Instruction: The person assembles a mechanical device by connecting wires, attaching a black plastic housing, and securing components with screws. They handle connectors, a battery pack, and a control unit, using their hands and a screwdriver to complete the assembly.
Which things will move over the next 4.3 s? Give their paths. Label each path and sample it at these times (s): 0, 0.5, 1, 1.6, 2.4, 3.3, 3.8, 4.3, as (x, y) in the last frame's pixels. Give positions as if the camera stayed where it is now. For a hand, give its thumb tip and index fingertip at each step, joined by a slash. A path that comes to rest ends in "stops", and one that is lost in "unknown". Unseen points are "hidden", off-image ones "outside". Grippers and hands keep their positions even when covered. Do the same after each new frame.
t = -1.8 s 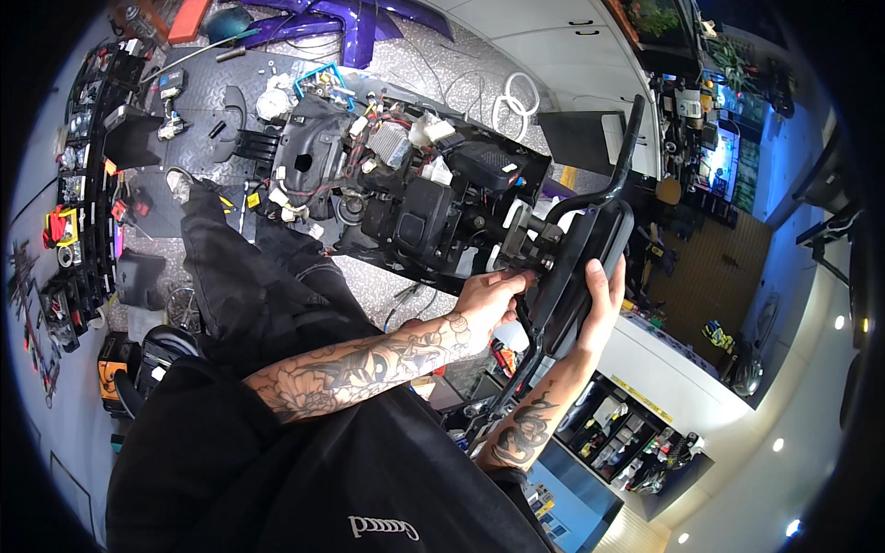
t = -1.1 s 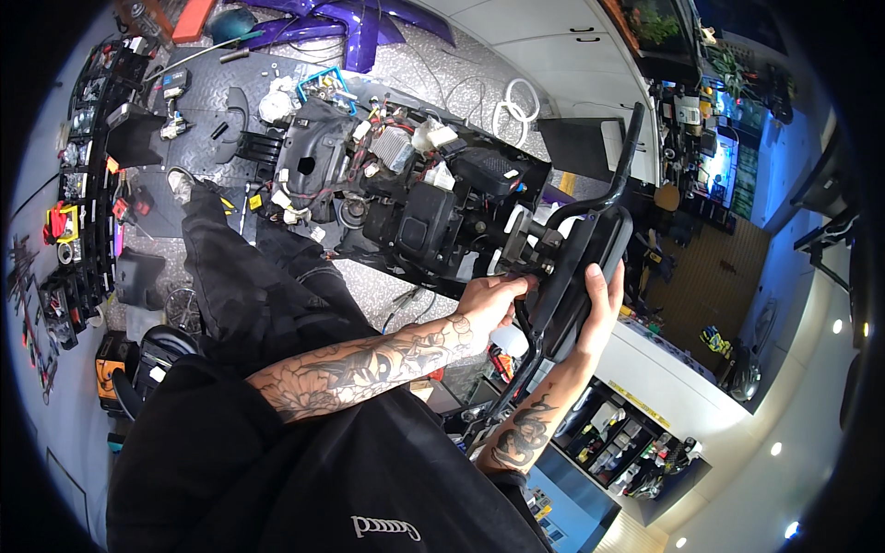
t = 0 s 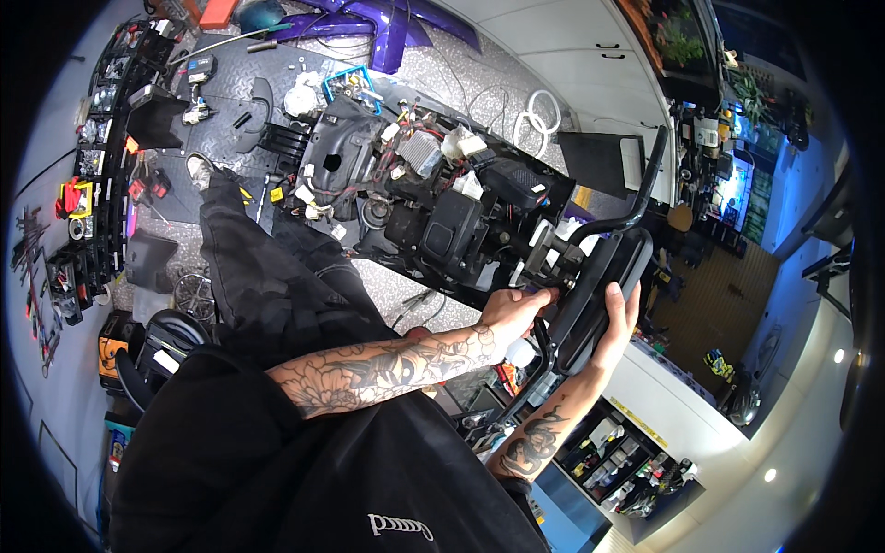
left hand: (549, 297)/(549, 307) (552, 293)/(550, 307) (556, 294)/(554, 305) (557, 295)/(553, 306) (560, 294)/(558, 305) (568, 291)/(566, 301) (570, 292)/(563, 304) (411, 264)/(408, 252)
right hand: (610, 284)/(627, 268) (611, 283)/(626, 265) (613, 282)/(627, 264) (616, 282)/(627, 263) (618, 283)/(628, 263) (624, 284)/(629, 265) (626, 284)/(629, 265) (473, 303)/(476, 286)

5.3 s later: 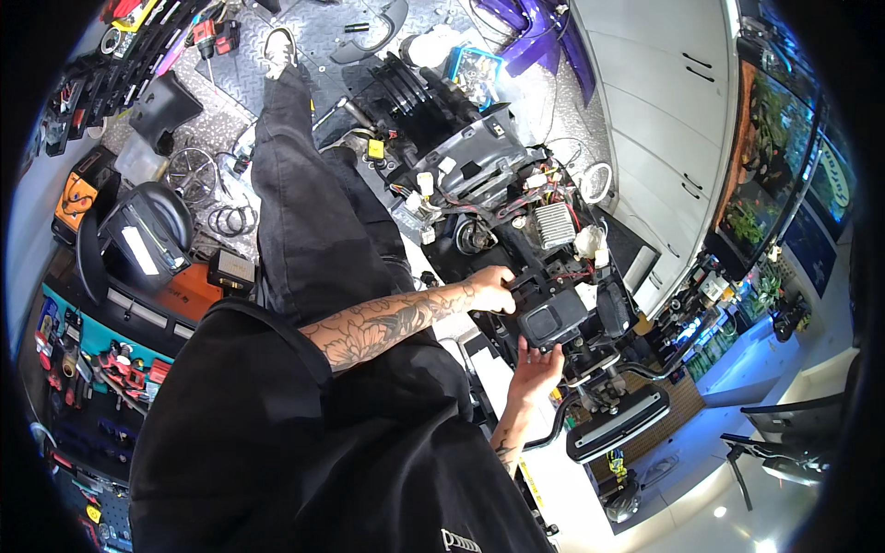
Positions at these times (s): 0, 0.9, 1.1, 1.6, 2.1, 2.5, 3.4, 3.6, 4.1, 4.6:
black cable with connector: hidden hidden hidden hidden (471, 304) (465, 281) (446, 273) (441, 271) (452, 266) (463, 261)
left hand: (512, 310)/(513, 299) (526, 266)/(498, 283) (521, 266)/(496, 284) (511, 244)/(488, 263) (497, 217)/(482, 242) (506, 215)/(490, 231) (527, 218)/(494, 215) (557, 198)/(533, 195) (548, 218)/(514, 214) (550, 245)/(513, 253)
right hand: (561, 346)/(552, 339) (540, 319)/(524, 322) (529, 315)/(517, 321) (542, 306)/(534, 320) (476, 304)/(474, 307) (477, 280)/(473, 275) (444, 271)/(445, 266) (445, 276)/(439, 264) (455, 272)/(450, 262) (456, 269)/(454, 262)

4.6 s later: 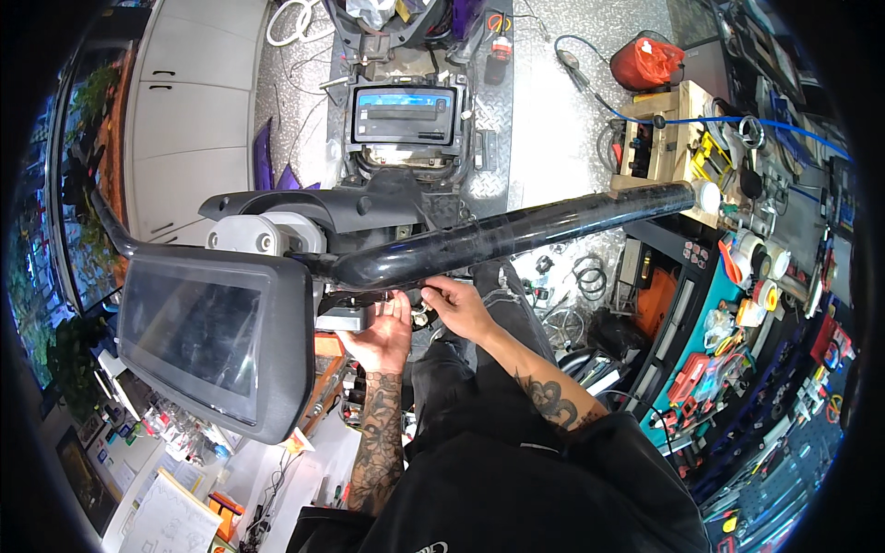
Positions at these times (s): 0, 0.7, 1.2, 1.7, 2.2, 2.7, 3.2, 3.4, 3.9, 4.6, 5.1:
black cable with connector: (415, 286) (398, 311) (398, 294) (398, 274) (398, 256) (425, 259) (386, 281) (386, 279) (388, 284) (394, 282) (432, 286)
left hand: (327, 319)/(364, 288) (337, 296)/(384, 269) (367, 277)/(406, 259) (363, 281)/(411, 253) (365, 281)/(407, 259) (340, 298)/(392, 276) (313, 311)/(373, 299) (312, 310)/(374, 299) (317, 311)/(380, 292) (315, 311)/(372, 286) (322, 307)/(382, 290)
right hand: (424, 292)/(424, 287) (377, 321)/(387, 276) (375, 293)/(396, 264) (374, 233)/(383, 224) (405, 252)/(392, 236) (424, 258)/(427, 253) (391, 284)/(391, 283) (388, 281)/(388, 280) (390, 278)/(388, 280) (395, 284)/(396, 285) (451, 292)/(441, 281)

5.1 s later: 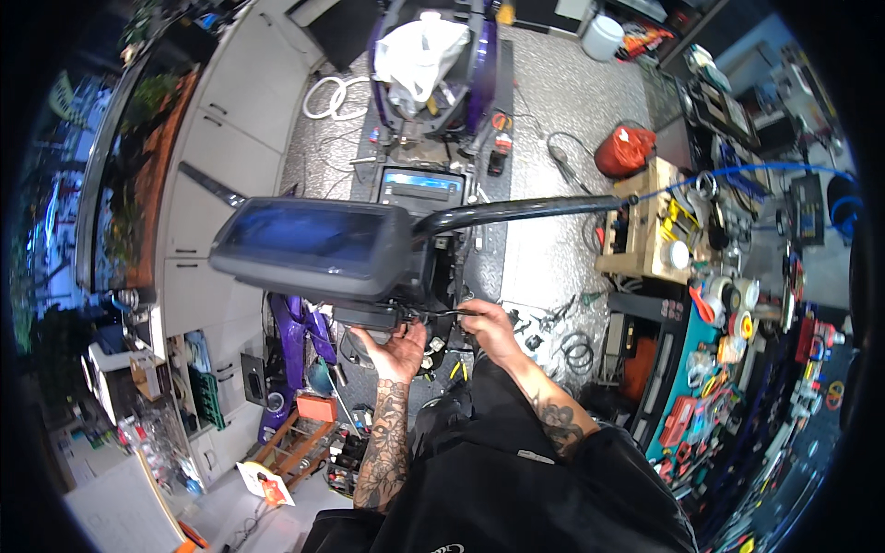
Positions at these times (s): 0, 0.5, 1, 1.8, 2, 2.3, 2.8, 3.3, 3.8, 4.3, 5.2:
black cable with connector: (448, 312) (465, 298) (556, 240) (498, 200) (496, 182) (503, 187) (484, 207) (491, 206) (485, 200) stops
left hand: (349, 328)/(401, 323) (399, 335)/(411, 326) (494, 314)/(498, 306) (397, 273)/(392, 255) (392, 264)/(403, 256) (390, 278)/(400, 281) (412, 267)/(400, 252) (410, 269)/(399, 254) (408, 271)/(391, 259) (408, 275)/(397, 256) (412, 286)/(394, 266)
right hand: (463, 318)/(455, 310) (463, 299)/(452, 289) (543, 243)/(542, 225) (443, 259)/(440, 263) (445, 239)/(435, 238) (446, 244)/(425, 238) (421, 279)/(396, 258) (431, 274)/(409, 244) (408, 266)/(402, 250) (398, 259)/(407, 256) (406, 261)/(406, 247)

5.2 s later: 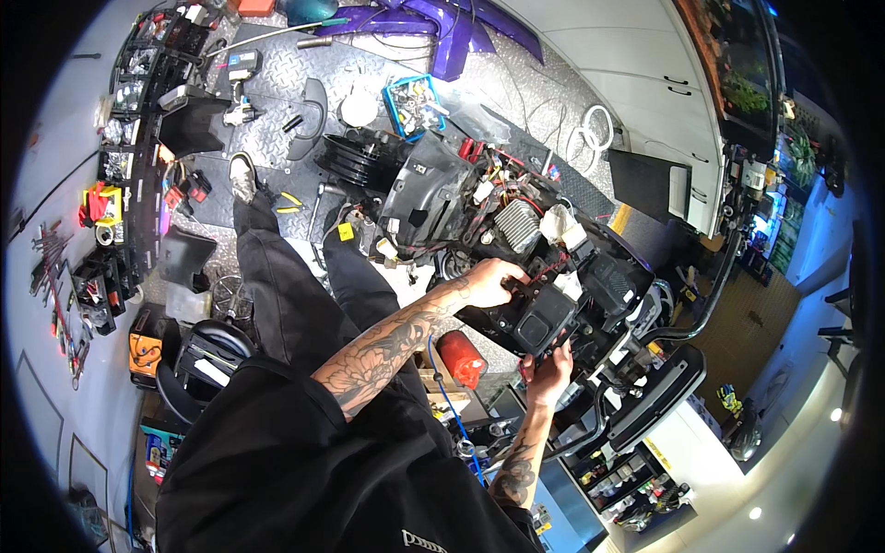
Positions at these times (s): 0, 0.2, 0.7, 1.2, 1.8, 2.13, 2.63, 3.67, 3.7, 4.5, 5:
black cable with connector: (545, 355) (541, 365) (511, 366) (538, 357) hidden hidden hidden (534, 374) stops
wiring harness with white connectors and yellow tag: (378, 245) (378, 245) (378, 245) (378, 245) (378, 245) (378, 245) (378, 245) (378, 245) (378, 245) (378, 245) (393, 224)
left hand: (508, 297)/(529, 281) (484, 299)/(502, 281) (327, 252)/(337, 239) (242, 263)/(227, 253) (214, 172)/(219, 179) (260, 163)/(264, 174) (251, 144)/(247, 152) (370, 250)/(397, 221) (369, 255)/(396, 225) (424, 218)/(415, 204) (415, 225)/(412, 224)
right hand: (563, 349)/(558, 327) (544, 365)/(554, 353) (457, 348)/(464, 335) (494, 327)/(506, 319) (376, 365)/(394, 348) (277, 390)/(283, 390) (213, 383)/(212, 375) (245, 367)/(246, 362) (245, 368)/(244, 363) (384, 344)/(388, 338) (394, 244)/(416, 237)

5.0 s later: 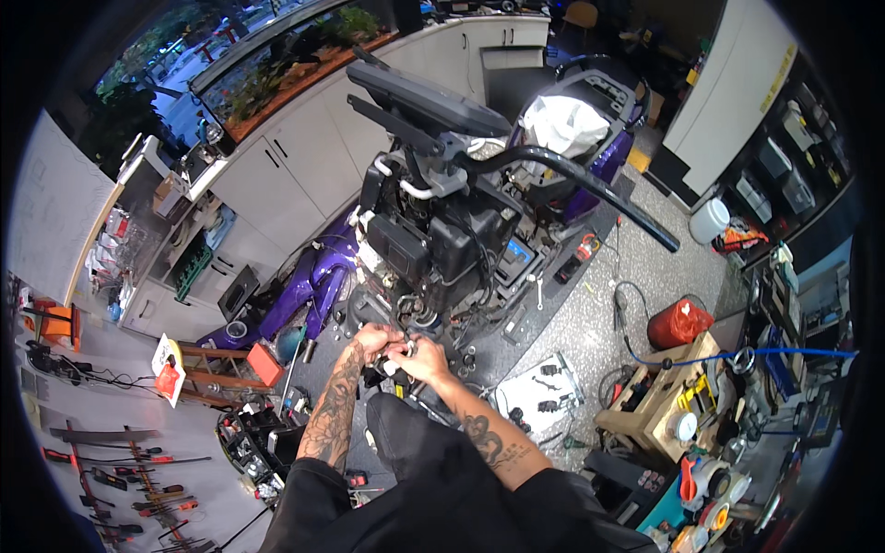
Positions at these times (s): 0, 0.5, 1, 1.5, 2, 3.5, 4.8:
wiring harness with white connectors and yellow tag: (397, 351) (425, 344) (443, 320) (437, 308) (432, 298) (432, 289) hidden
left hand: (400, 335)/(400, 337) (409, 348)/(401, 319) (425, 310)/(421, 314) (447, 313)/(430, 305) (435, 294)/(416, 296) (433, 306)/(413, 294) (443, 286)/(385, 237)
right hand: (393, 356)/(415, 338) (415, 331)/(420, 327) (461, 321)/(459, 293) (452, 295)/(448, 286) (461, 293)/(460, 272) (489, 280)/(481, 274) (489, 257)/(495, 237)

